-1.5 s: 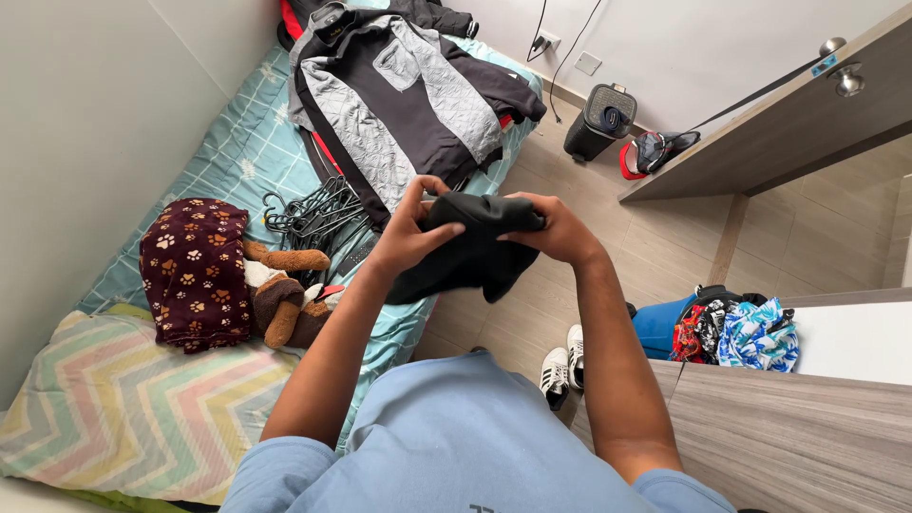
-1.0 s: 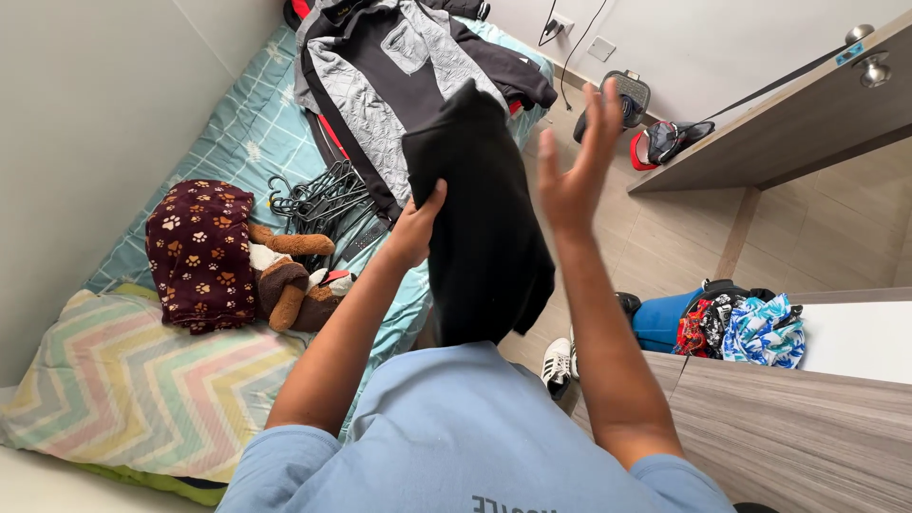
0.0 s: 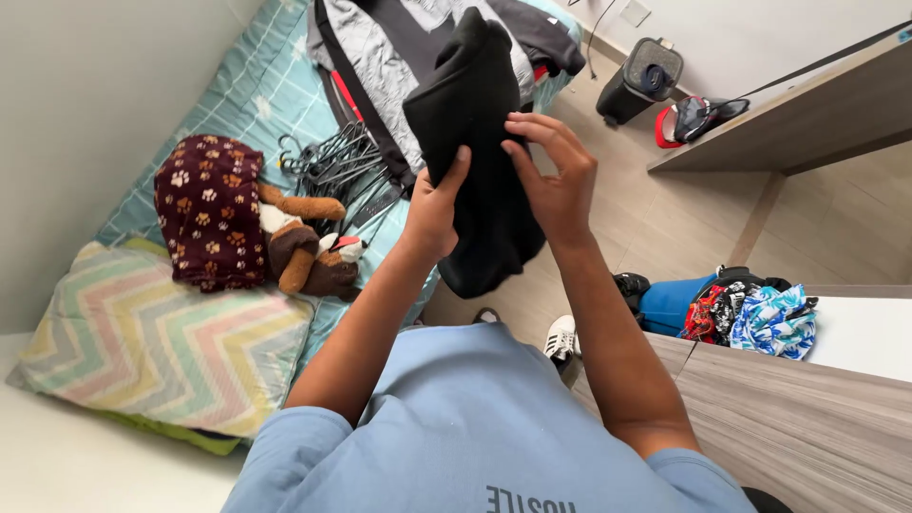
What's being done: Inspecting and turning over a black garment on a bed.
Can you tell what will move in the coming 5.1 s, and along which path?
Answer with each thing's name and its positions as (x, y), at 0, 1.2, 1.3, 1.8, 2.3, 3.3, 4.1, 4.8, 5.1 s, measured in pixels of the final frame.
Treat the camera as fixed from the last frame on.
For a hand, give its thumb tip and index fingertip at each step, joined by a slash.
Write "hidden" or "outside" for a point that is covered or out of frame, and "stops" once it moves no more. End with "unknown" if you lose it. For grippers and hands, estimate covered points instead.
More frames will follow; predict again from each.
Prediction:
black hoodie with mountain print: (477, 150) (397, 169) (399, 170) (424, 176) (472, 173) (460, 174) (393, 149) (416, 177) (395, 173)
left hand: (461, 152)/(476, 143) (414, 184)/(414, 166) (412, 181)/(414, 163) (423, 167)/(423, 151) (460, 170)/(454, 149) (449, 168)/(442, 147) (357, 133)/(351, 113) (420, 195)/(412, 156) (367, 149)/(373, 134)
right hand: (502, 142)/(508, 123) (440, 173)/(443, 171) (468, 157)/(465, 158) (544, 135)/(558, 107) (529, 187)/(531, 176) (524, 175)/(526, 167) (480, 204)/(475, 120) (448, 130)/(446, 126) (411, 134)/(431, 108)

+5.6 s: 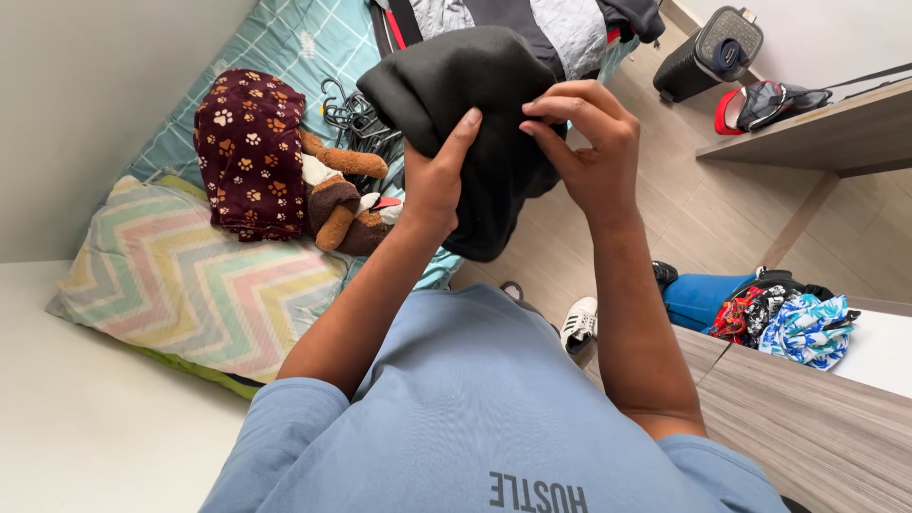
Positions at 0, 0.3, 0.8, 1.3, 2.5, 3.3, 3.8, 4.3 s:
black hoodie with mountain print: (473, 128) (483, 138) (462, 130) (440, 132) (453, 129) (466, 137) (467, 144) (490, 137)
left hand: (473, 117)/(471, 97) (474, 117)/(472, 101) (433, 105)/(428, 88) (401, 108)/(398, 87) (409, 104)/(413, 84) (422, 106)/(422, 87) (427, 110)/(425, 91) (432, 102)/(442, 80)
right hand: (517, 126)/(527, 108) (535, 115)/(543, 116) (654, 87)/(642, 104) (588, 108)/(598, 86) (529, 125)/(531, 118) (556, 132)/(561, 122) (657, 144)/(642, 153) (629, 174)/(702, 128)

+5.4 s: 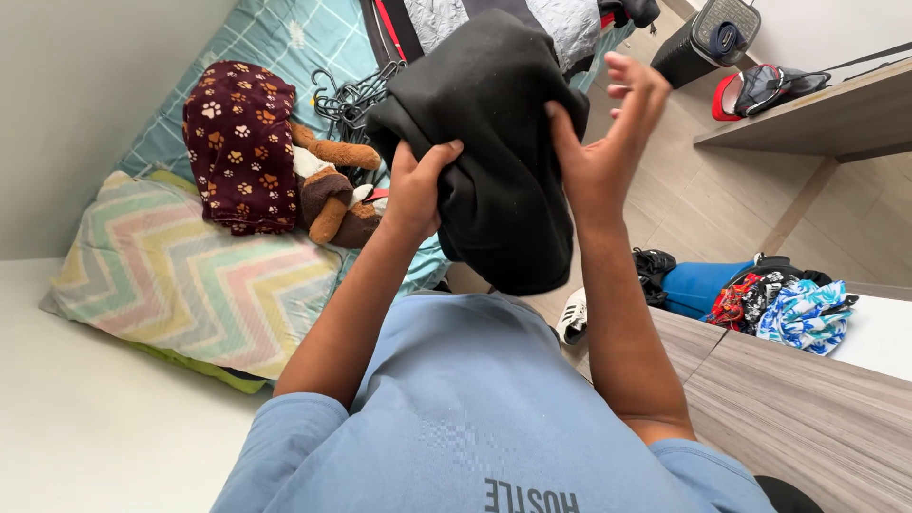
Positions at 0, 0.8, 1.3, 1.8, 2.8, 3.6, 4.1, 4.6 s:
black hoodie with mountain print: (492, 150) (500, 123) (502, 123) (505, 126) (500, 128) (438, 119) (457, 121) (497, 128)
left hand: (451, 143)/(448, 121) (478, 155)/(474, 123) (472, 150)/(469, 122) (464, 132)/(458, 116) (471, 152)/(472, 128) (415, 151)/(413, 127) (428, 143)/(433, 125) (463, 136)/(467, 119)
right hand: (543, 103)/(602, 61) (536, 127)/(543, 125) (574, 125)/(572, 132) (689, 125)/(684, 134) (613, 115)/(621, 99) (524, 76)/(530, 81) (555, 82)/(558, 94) (688, 109)/(664, 113)

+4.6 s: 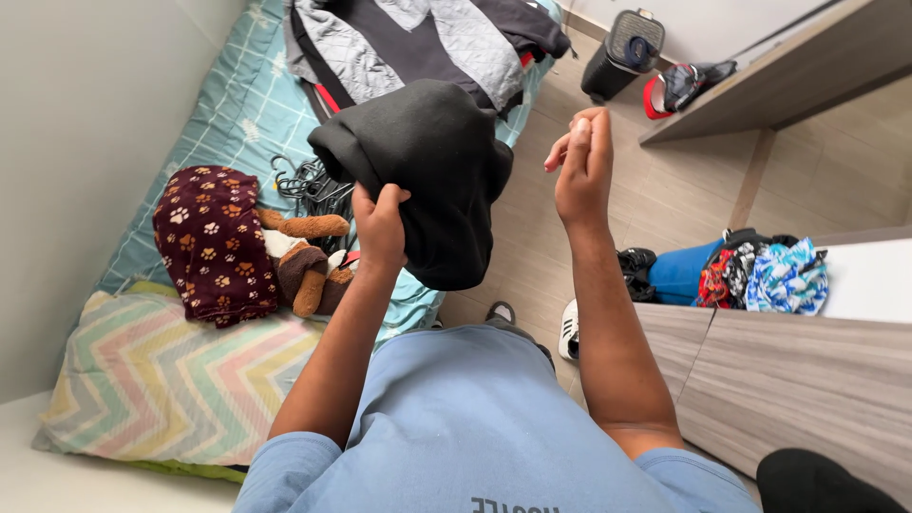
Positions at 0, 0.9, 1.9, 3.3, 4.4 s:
black hoodie with mountain print: (428, 174) (445, 170) (377, 175) (419, 169) (529, 161)
left hand: (398, 188)/(398, 172) (419, 183)/(419, 171) (371, 176)/(361, 161) (420, 202)/(420, 181) (515, 226)/(508, 188)
right hand: (588, 118)/(570, 126) (577, 143)/(575, 82) (420, 129)/(417, 117) (463, 172)/(471, 117) (600, 187)/(596, 131)

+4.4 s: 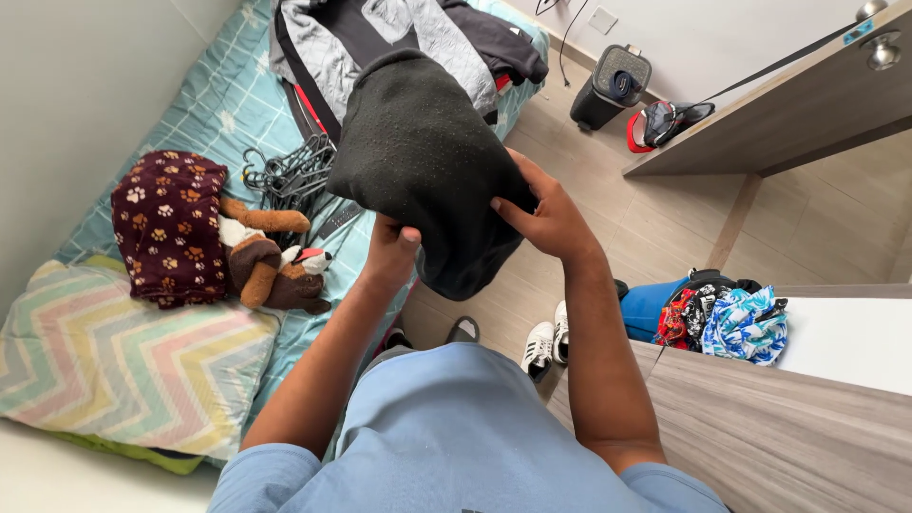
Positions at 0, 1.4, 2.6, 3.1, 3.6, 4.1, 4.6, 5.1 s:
black hoodie with mountain print: (430, 171) (403, 160) (467, 166) (475, 180) (469, 144) (474, 168) (462, 174) (469, 159)
left hand: (411, 235)/(421, 197) (410, 172)/(405, 152) (424, 156)/(415, 63) (433, 146)/(440, 130) (477, 207)/(463, 119) (448, 186)/(456, 154) (449, 171)/(457, 166) (459, 214)/(472, 183)
right hand: (492, 207)/(495, 150) (463, 160)/(464, 139) (508, 165)/(513, 175) (521, 171)/(533, 159) (516, 177)/(522, 151) (520, 157)/(522, 127) (495, 159)/(509, 124) (512, 165)/(525, 99)

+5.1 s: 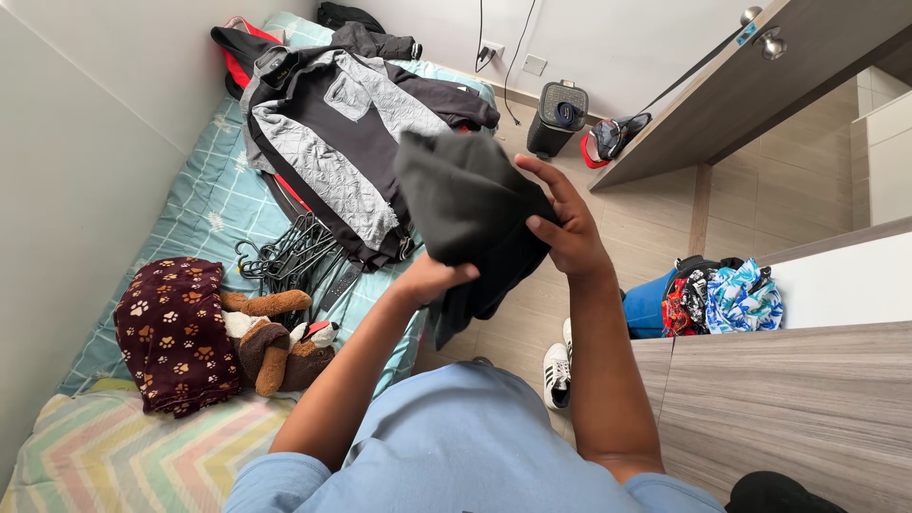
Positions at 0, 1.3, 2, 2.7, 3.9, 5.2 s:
black hoodie with mountain print: (477, 221) (484, 236) (493, 285) (484, 262) (449, 255) (412, 219)
left hand: (476, 271)/(479, 239) (425, 254)/(408, 265) (435, 304)/(417, 270) (446, 333)/(437, 296) (372, 307)/(384, 301) (318, 222)/(322, 210)
right hand: (524, 221)/(520, 162) (557, 173)/(542, 188) (546, 245)/(535, 241) (561, 290)/(546, 274) (535, 244)/(511, 245) (523, 167)/(499, 157)

